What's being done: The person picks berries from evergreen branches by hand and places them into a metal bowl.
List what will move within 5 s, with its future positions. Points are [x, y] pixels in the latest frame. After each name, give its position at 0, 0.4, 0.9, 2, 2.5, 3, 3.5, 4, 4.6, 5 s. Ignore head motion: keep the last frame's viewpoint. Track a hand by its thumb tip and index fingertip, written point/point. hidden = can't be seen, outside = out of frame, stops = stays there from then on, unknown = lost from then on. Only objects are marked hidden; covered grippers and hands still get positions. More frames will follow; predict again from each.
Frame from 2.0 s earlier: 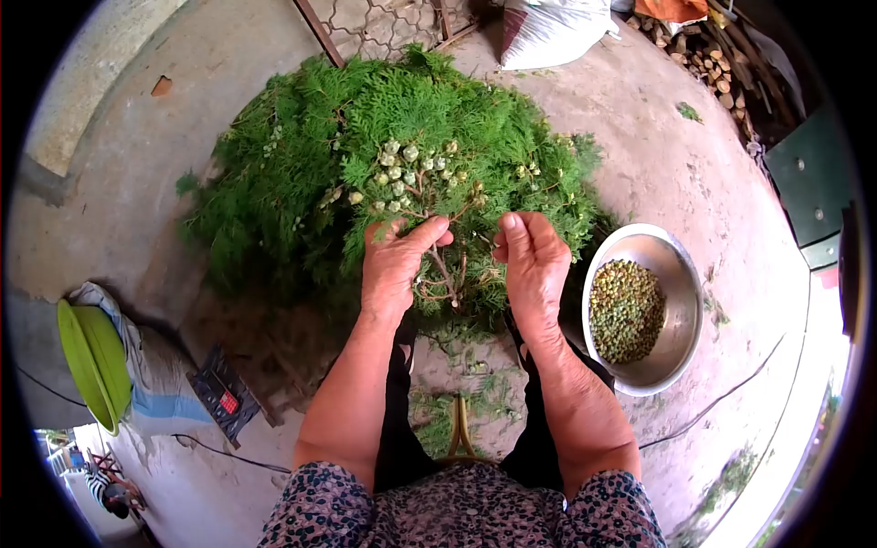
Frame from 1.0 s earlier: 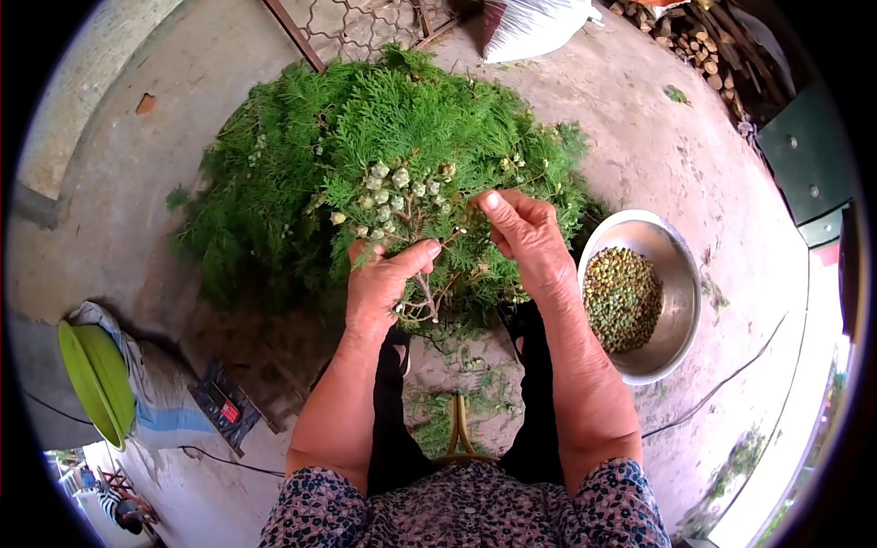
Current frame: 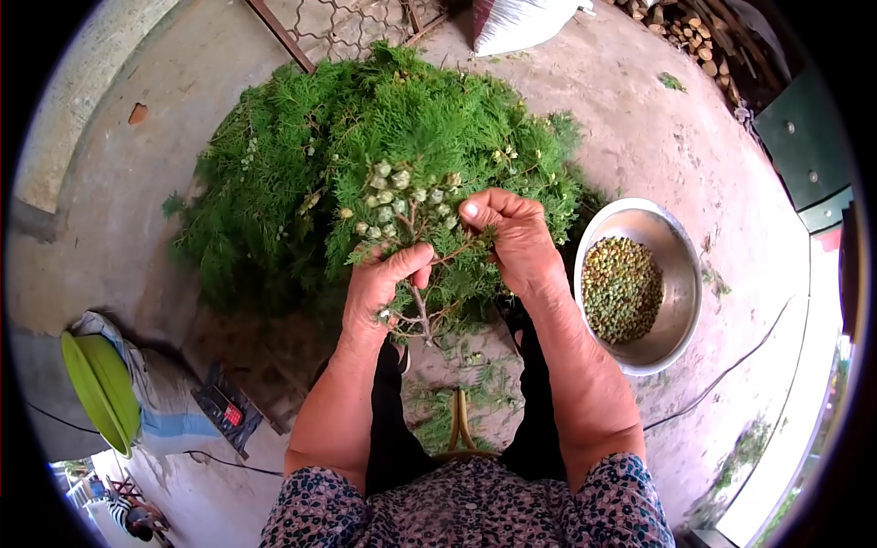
evergreen branch with berries: [406, 203] [390, 205] [399, 209] [379, 205] [372, 207] [391, 205] [391, 201] [393, 198] [411, 203] [412, 202]
left hand: [431, 247]/[422, 263] [405, 251]/[408, 261] [419, 245]/[426, 257] [406, 237]/[413, 246] [407, 246]/[403, 267] [417, 235]/[417, 261] [426, 235]/[422, 264] [410, 217]/[422, 244] [438, 231]/[442, 246] [427, 237]/[436, 254]
right hand: [465, 206]/[461, 213] [526, 175]/[519, 180] [447, 236]/[445, 238] [464, 227]/[455, 215] [510, 189]/[500, 190] [468, 213]/[455, 229] [490, 199]/[478, 207] [473, 203]/[464, 216] [443, 219]/[459, 194] [533, 167]/[518, 176]

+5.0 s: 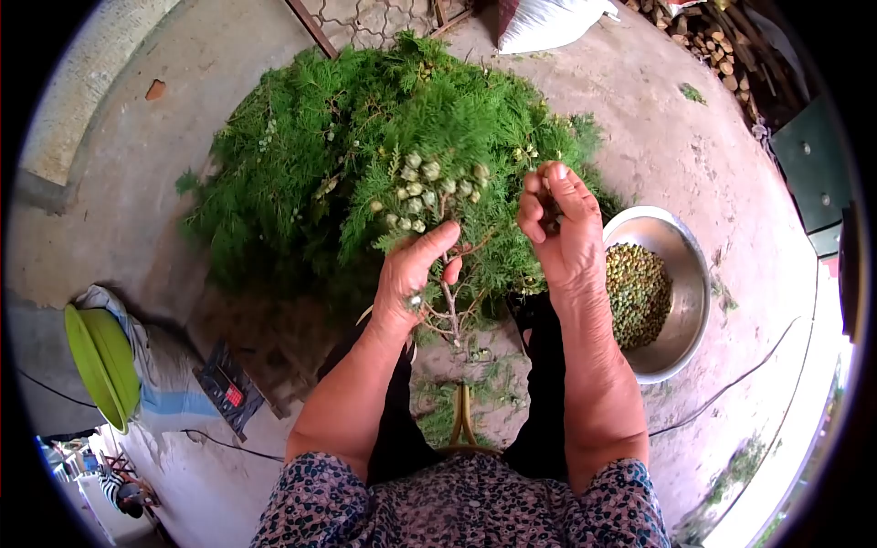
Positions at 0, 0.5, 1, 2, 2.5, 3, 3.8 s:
evergreen branch with berries: [438, 189] [461, 205] [450, 199] [452, 206] [470, 265] [458, 389] [456, 408]
left hand: [452, 225]/[458, 244] [481, 239]/[480, 250] [476, 226]/[475, 250] [485, 238]/[483, 249] [481, 285]/[480, 306] [462, 413]/[466, 414] [462, 431]/[467, 432]
right hand: [561, 163]/[545, 171] [528, 177]/[516, 194] [502, 206]/[506, 184] [489, 199]/[494, 200] [677, 252]/[668, 255] [710, 328]/[708, 321] [495, 412]/[498, 404]

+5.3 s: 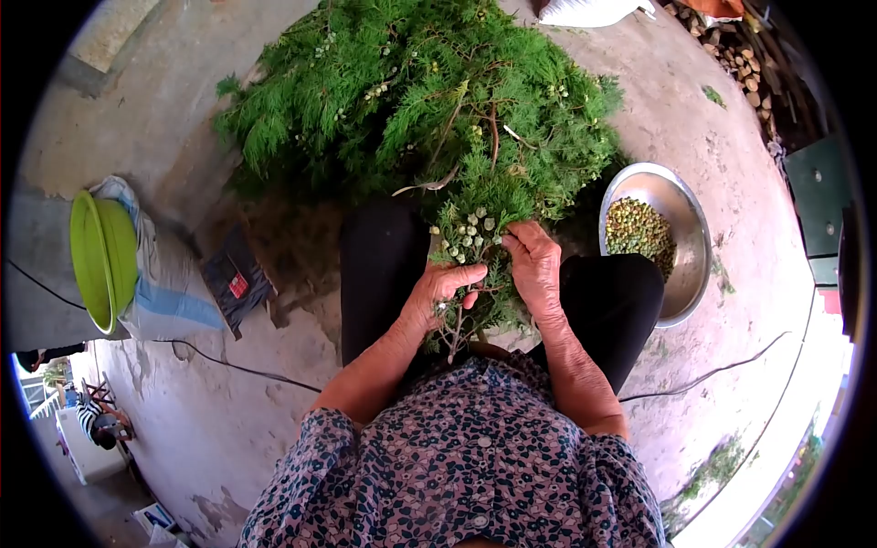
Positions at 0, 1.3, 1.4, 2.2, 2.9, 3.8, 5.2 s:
evergreen branch with berries: [477, 236] [458, 239] [454, 237] [464, 237] [453, 233] [458, 233] [473, 239]
left hand: [485, 267]/[478, 285] [467, 272]/[468, 282] [464, 268]/[468, 271] [472, 268]/[474, 273] [469, 263]/[469, 264] [471, 271]/[472, 267] [479, 269]/[481, 266]
right hand: [506, 240]/[509, 229] [550, 212]/[540, 215] [537, 217]/[532, 214] [505, 242]/[495, 239] [487, 258]/[483, 242] [492, 257]/[489, 245] [529, 243]/[524, 236]

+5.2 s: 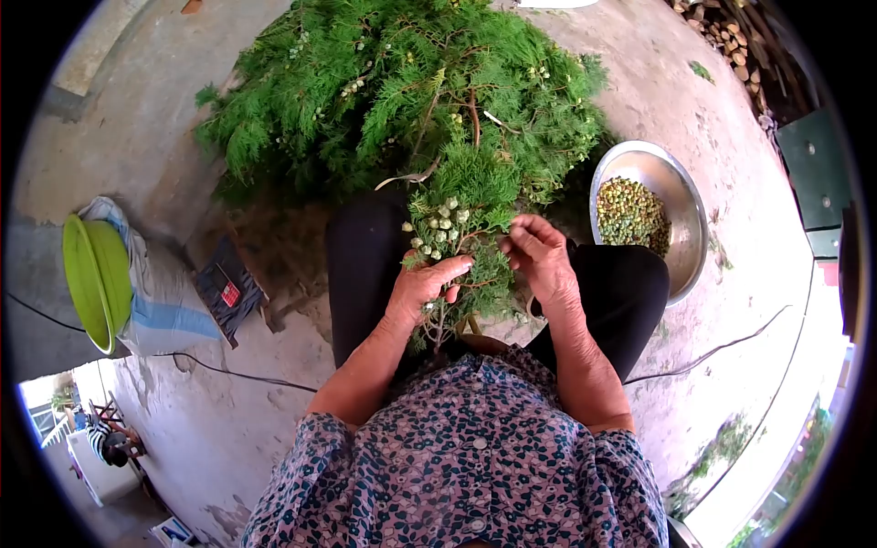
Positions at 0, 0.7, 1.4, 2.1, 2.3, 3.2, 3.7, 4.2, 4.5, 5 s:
evergreen branch with berries: [456, 230] [472, 231] [474, 228] [470, 229] [467, 230] [476, 225] [466, 219] [479, 218] [484, 207] [493, 197]
left hand: [465, 261]/[467, 258] [485, 262]/[483, 260] [487, 261]/[484, 257] [482, 260]/[481, 249] [481, 264]/[480, 255] [487, 259]/[487, 251] [481, 256]/[487, 250] [484, 259]/[486, 259] [500, 233]/[498, 229] [500, 212]/[503, 219]
right hand: [515, 231]/[510, 224] [519, 236]/[519, 232] [503, 249]/[500, 244] [503, 255]/[491, 242] [496, 259]/[486, 247] [501, 253]/[492, 244] [517, 251]/[502, 244] [511, 260]/[513, 247] [631, 232]/[629, 225] [687, 251]/[684, 244]

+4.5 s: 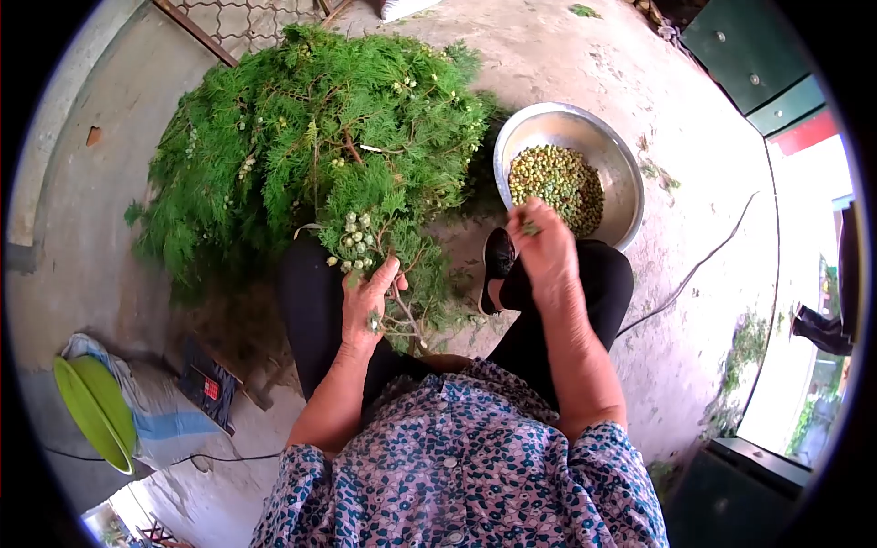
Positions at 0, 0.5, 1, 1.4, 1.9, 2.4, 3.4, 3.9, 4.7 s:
evergreen branch with berries: [373, 244] [379, 231] [386, 237] [390, 247] [392, 241] [398, 246] [409, 263] [407, 265] [402, 264]
left hand: [394, 262]/[396, 258] [387, 243]/[397, 247] [411, 280]/[412, 273] [407, 288]/[413, 289] [400, 275]/[405, 281] [409, 268]/[413, 270] [422, 288]/[418, 298] [418, 289]/[413, 305] [416, 283]/[410, 297]
right hand: [532, 205]/[528, 199] [609, 195]/[606, 189] [413, 265]/[409, 250] [403, 267]/[401, 265] [394, 274]/[394, 259] [426, 248]/[425, 235] [429, 249]/[425, 236] [458, 230]/[454, 227] [449, 239]/[445, 240]

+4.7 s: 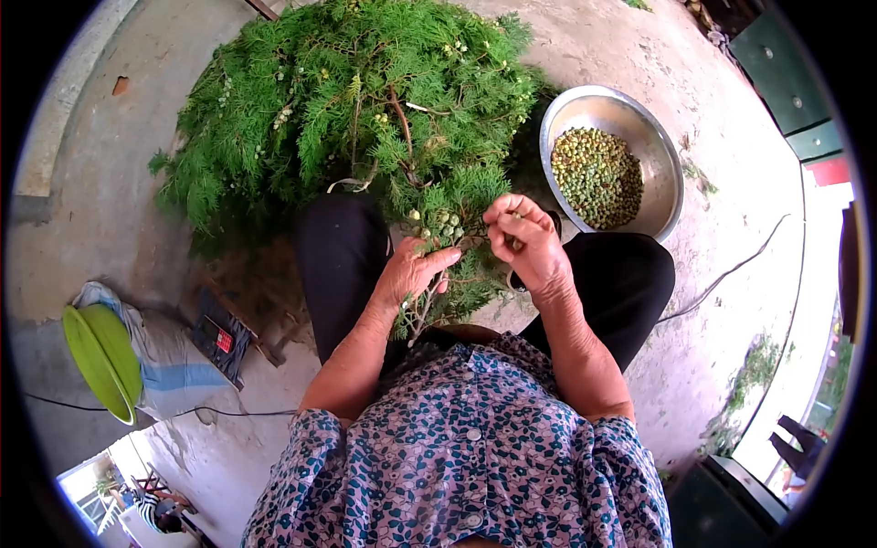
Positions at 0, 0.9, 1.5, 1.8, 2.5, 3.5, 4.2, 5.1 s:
evergreen branch with berries: [449, 230] [451, 228] [449, 228] [454, 233] [457, 223] [453, 233] [453, 234] [466, 242]
right hand: [504, 209]/[499, 210] [463, 234]/[464, 236] [483, 225]/[477, 224] [469, 236]/[473, 220] [623, 174]/[625, 177] [474, 227]/[462, 212] [470, 235]/[467, 218] [473, 224]/[477, 219]

